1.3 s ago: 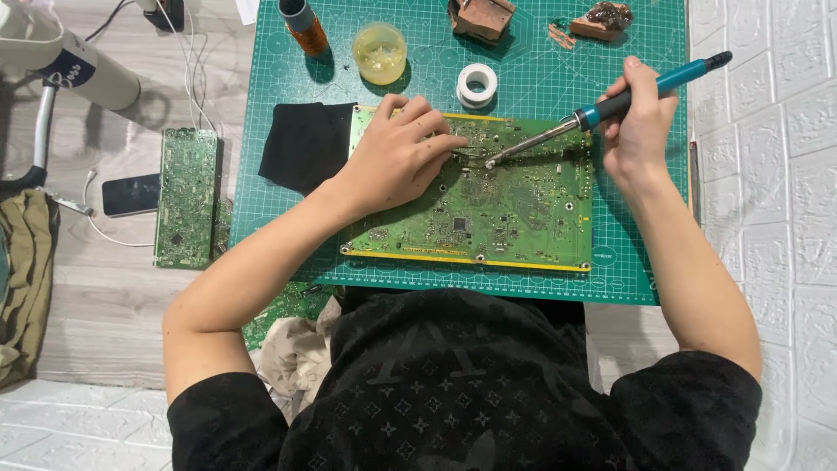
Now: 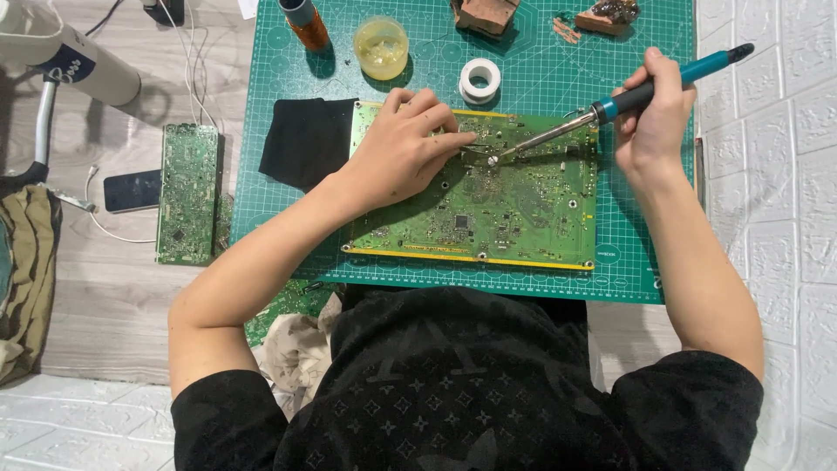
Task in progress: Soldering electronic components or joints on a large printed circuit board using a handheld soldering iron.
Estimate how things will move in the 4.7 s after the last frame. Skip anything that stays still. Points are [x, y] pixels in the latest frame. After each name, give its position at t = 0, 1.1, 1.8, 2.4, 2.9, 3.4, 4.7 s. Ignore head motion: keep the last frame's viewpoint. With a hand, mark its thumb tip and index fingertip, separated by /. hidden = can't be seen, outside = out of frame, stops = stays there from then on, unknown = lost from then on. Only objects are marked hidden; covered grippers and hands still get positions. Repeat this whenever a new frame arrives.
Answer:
metal tweezers: [473, 150] [476, 155] [473, 153] [474, 155] [473, 153] [466, 147] [455, 155]
left hand: [449, 148]/[471, 134] [452, 151]/[471, 144] [448, 149]/[464, 142] [453, 150]/[467, 144] [451, 152]/[467, 143] [444, 142]/[458, 135] [438, 151]/[445, 144]
right hand: [659, 53]/[643, 86] [661, 54]/[646, 87] [667, 52]/[650, 84] [663, 51]/[646, 83] [665, 50]/[648, 84] [664, 52]/[647, 86] [673, 65]/[665, 70]

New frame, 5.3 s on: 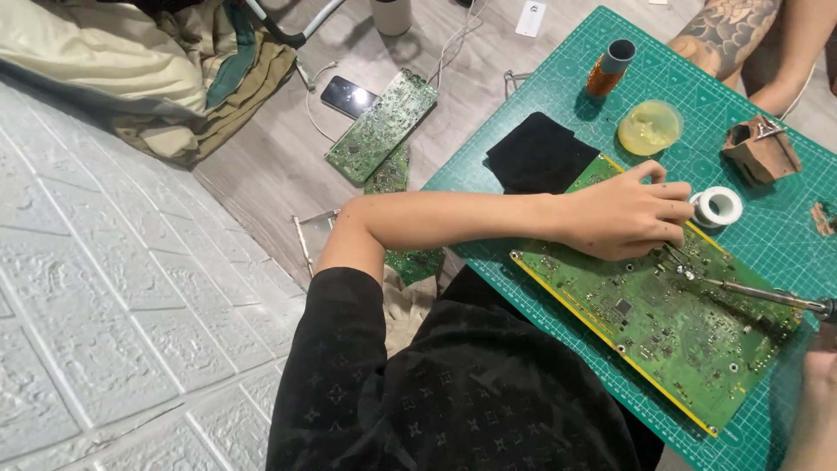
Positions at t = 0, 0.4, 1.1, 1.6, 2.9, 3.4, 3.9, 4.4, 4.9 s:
teal and black soldering iron: [835, 306] [836, 304] outside outside outside outside outside stops
metal tweezers: [674, 255] [677, 251] [688, 248] [699, 236] [718, 220] [691, 244] [684, 250] [685, 253] [696, 262]
left hand: [658, 241]/[664, 237] [656, 238]/[675, 234] [667, 236]/[694, 234] [690, 224]/[700, 226] [697, 213]/[707, 214] [688, 235]/[694, 238] [681, 239]/[686, 241] [679, 237]/[687, 238] [687, 248]/[688, 249]

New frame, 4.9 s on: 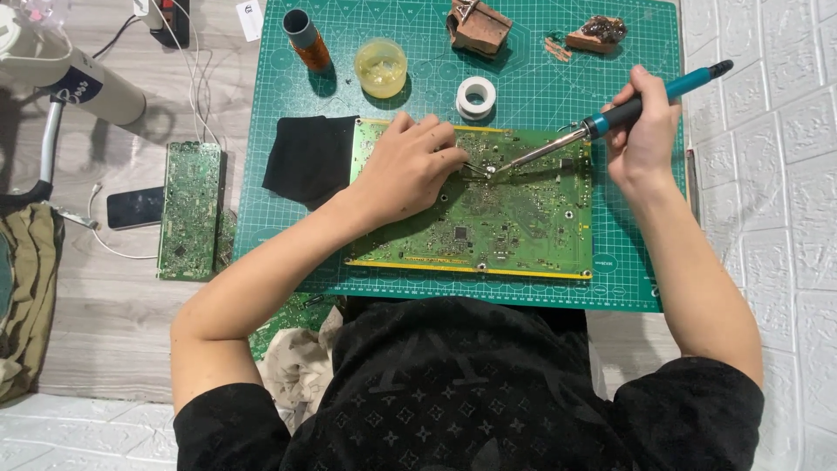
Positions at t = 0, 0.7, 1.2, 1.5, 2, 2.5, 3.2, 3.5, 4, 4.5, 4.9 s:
right hand: [644, 71]/[631, 100] [629, 75]/[615, 101] [629, 74]/[613, 106] [628, 73]/[613, 106] [629, 74]/[614, 106] [631, 71]/[616, 105] [634, 73]/[619, 105] [637, 72]/[622, 107] stops

